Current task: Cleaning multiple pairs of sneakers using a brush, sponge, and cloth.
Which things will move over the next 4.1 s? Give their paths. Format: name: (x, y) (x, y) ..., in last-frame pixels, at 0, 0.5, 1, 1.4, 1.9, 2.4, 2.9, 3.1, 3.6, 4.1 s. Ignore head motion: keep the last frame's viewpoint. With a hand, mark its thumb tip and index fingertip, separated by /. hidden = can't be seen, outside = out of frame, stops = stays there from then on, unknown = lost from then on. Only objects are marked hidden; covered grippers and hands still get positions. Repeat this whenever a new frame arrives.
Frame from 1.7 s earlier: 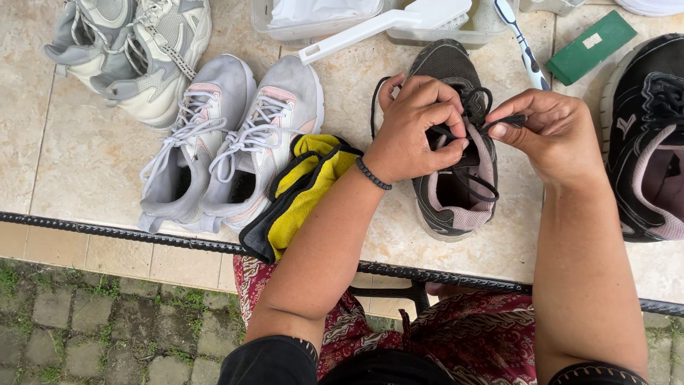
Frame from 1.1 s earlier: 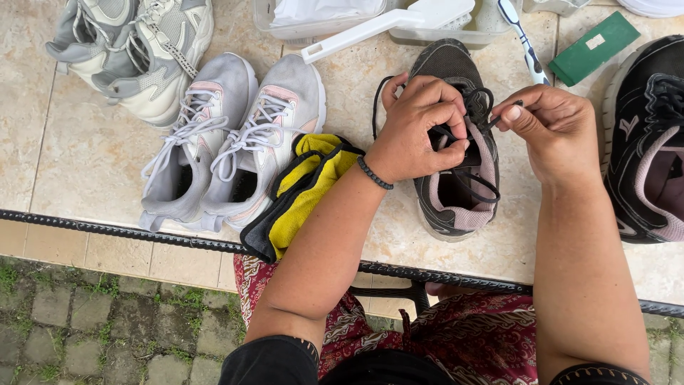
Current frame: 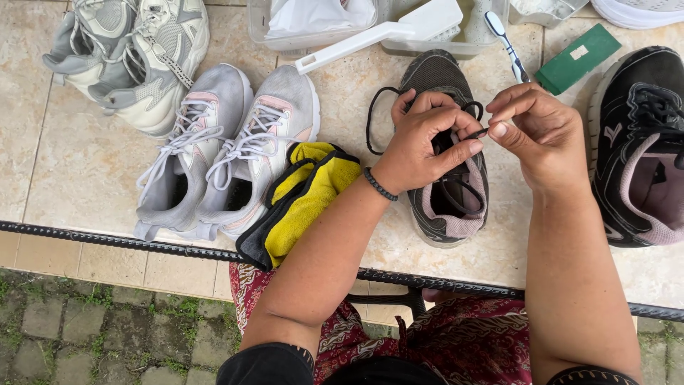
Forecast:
left hand: (481, 147)/(475, 137) (483, 147)/(471, 139) (480, 145)/(476, 135) (475, 135)/(469, 138) (460, 150)/(452, 139) (465, 151)/(457, 147) (457, 152)/(454, 148) (457, 149)/(451, 145) (449, 159)/(444, 130) (418, 154)/(422, 123)
right hand: (490, 126)/(497, 121) (488, 117)/(495, 128) (490, 113)/(491, 138) (484, 137)/(484, 118) (497, 113)/(505, 121) (501, 109)/(498, 124) (499, 106)/(499, 138) (494, 108)/(501, 146) (477, 135)/(511, 140) (492, 148)/(515, 120)

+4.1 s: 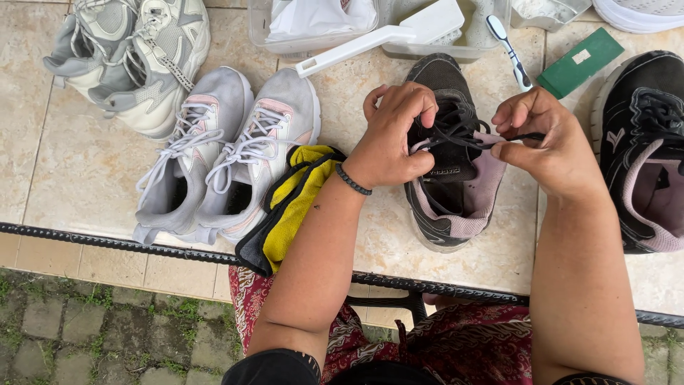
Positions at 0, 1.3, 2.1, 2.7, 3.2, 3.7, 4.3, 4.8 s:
black sneaker with pink lining: (449, 153) (448, 152) (447, 152) (445, 151) (445, 157) (447, 158) (445, 157) (437, 160)
blue and white toothbrush: (516, 66) (516, 66) (516, 66) (516, 66) (516, 66) (518, 64) (527, 66) (485, 108)
left hand: (419, 158)/(424, 127) (404, 109)/(413, 105) (422, 164)/(437, 121) (411, 165)/(426, 123) (426, 167)/(424, 145) (431, 165)/(457, 136) (435, 165)/(452, 122) (421, 171)/(469, 154)
right hand: (494, 152)/(518, 125) (504, 126)/(510, 116) (482, 164)/(481, 101) (489, 165)/(486, 128) (490, 164)/(475, 150) (527, 96)/(534, 83) (518, 95)/(531, 74) (500, 126)/(496, 110)

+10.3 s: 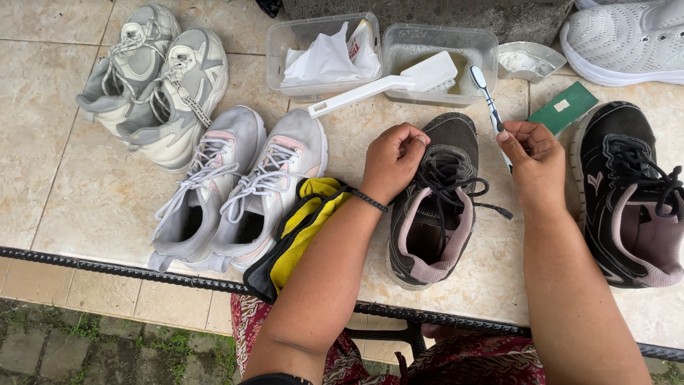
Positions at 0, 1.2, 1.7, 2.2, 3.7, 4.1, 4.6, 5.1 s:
green shoe brush: (562, 110) (562, 110) (556, 110) (551, 117) (540, 167) (519, 196) (459, 213) (467, 175)
left hand: (421, 139)/(427, 144) (418, 139)/(425, 144) (410, 137)/(418, 141) (406, 139)/(415, 142) (478, 256)/(444, 198) (434, 239)/(417, 184) (416, 233)/(395, 184) (418, 229)/(400, 186)
right hand: (501, 133)/(504, 127) (525, 126)/(523, 129) (545, 124)/(556, 119) (528, 132)/(540, 121) (561, 185)/(550, 168) (538, 204)/(533, 192) (454, 237)/(467, 208) (453, 204)/(467, 176)

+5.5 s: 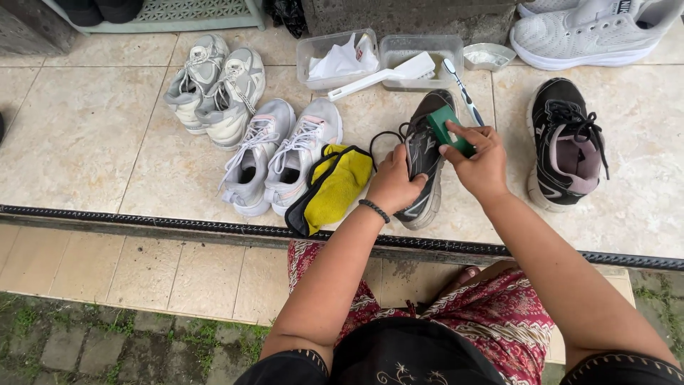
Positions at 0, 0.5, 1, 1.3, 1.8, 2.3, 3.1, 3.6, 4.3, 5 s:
green shoe brush: (452, 132) (462, 116) (450, 169) (458, 178) (453, 138) (460, 120) (443, 165) (459, 153) (460, 124) (455, 127)
left hand: (422, 173)/(405, 145) (422, 175)/(399, 139) (419, 167)/(406, 140) (428, 169)/(418, 139) (426, 165)/(420, 138) (433, 167)/(430, 138) (429, 175)/(423, 136) (438, 175)/(431, 134) (432, 176)/(424, 139) (427, 175)/(422, 141)
right hand: (443, 146)/(452, 120) (460, 127)/(473, 107) (450, 174)/(453, 155) (450, 188)/(462, 160) (443, 152)/(459, 125) (451, 135)/(468, 110) (438, 181)/(450, 153) (450, 172)/(460, 146) (447, 142)/(455, 117) (443, 150)/(452, 125)

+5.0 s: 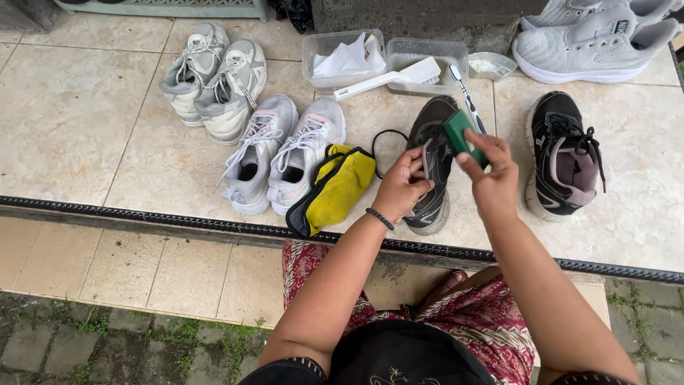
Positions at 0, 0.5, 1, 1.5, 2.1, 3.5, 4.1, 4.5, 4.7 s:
black sneaker with pink lining: (432, 164) (432, 165) (429, 162) (430, 158) (429, 157) (431, 163) (428, 176) (431, 183) (433, 186)
green shoe brush: (466, 139) (438, 169) (459, 132) (466, 126) (463, 152) (475, 160) (484, 152) (459, 165) (482, 146)
left hand: (433, 184)/(428, 150) (426, 184)/(424, 149) (419, 184)/(420, 147) (416, 184)/(418, 148) (406, 148)/(410, 139) (421, 177)/(425, 159) (425, 189)/(421, 169) (440, 209)/(440, 191) (440, 208)/(441, 186)
right hand: (452, 161)/(463, 137) (439, 177)/(449, 152) (449, 150)/(458, 127) (455, 147)/(468, 124) (452, 177)/(461, 154) (462, 191)/(467, 154) (471, 166)/(492, 139) (459, 177)/(463, 151) (470, 162)/(480, 136)

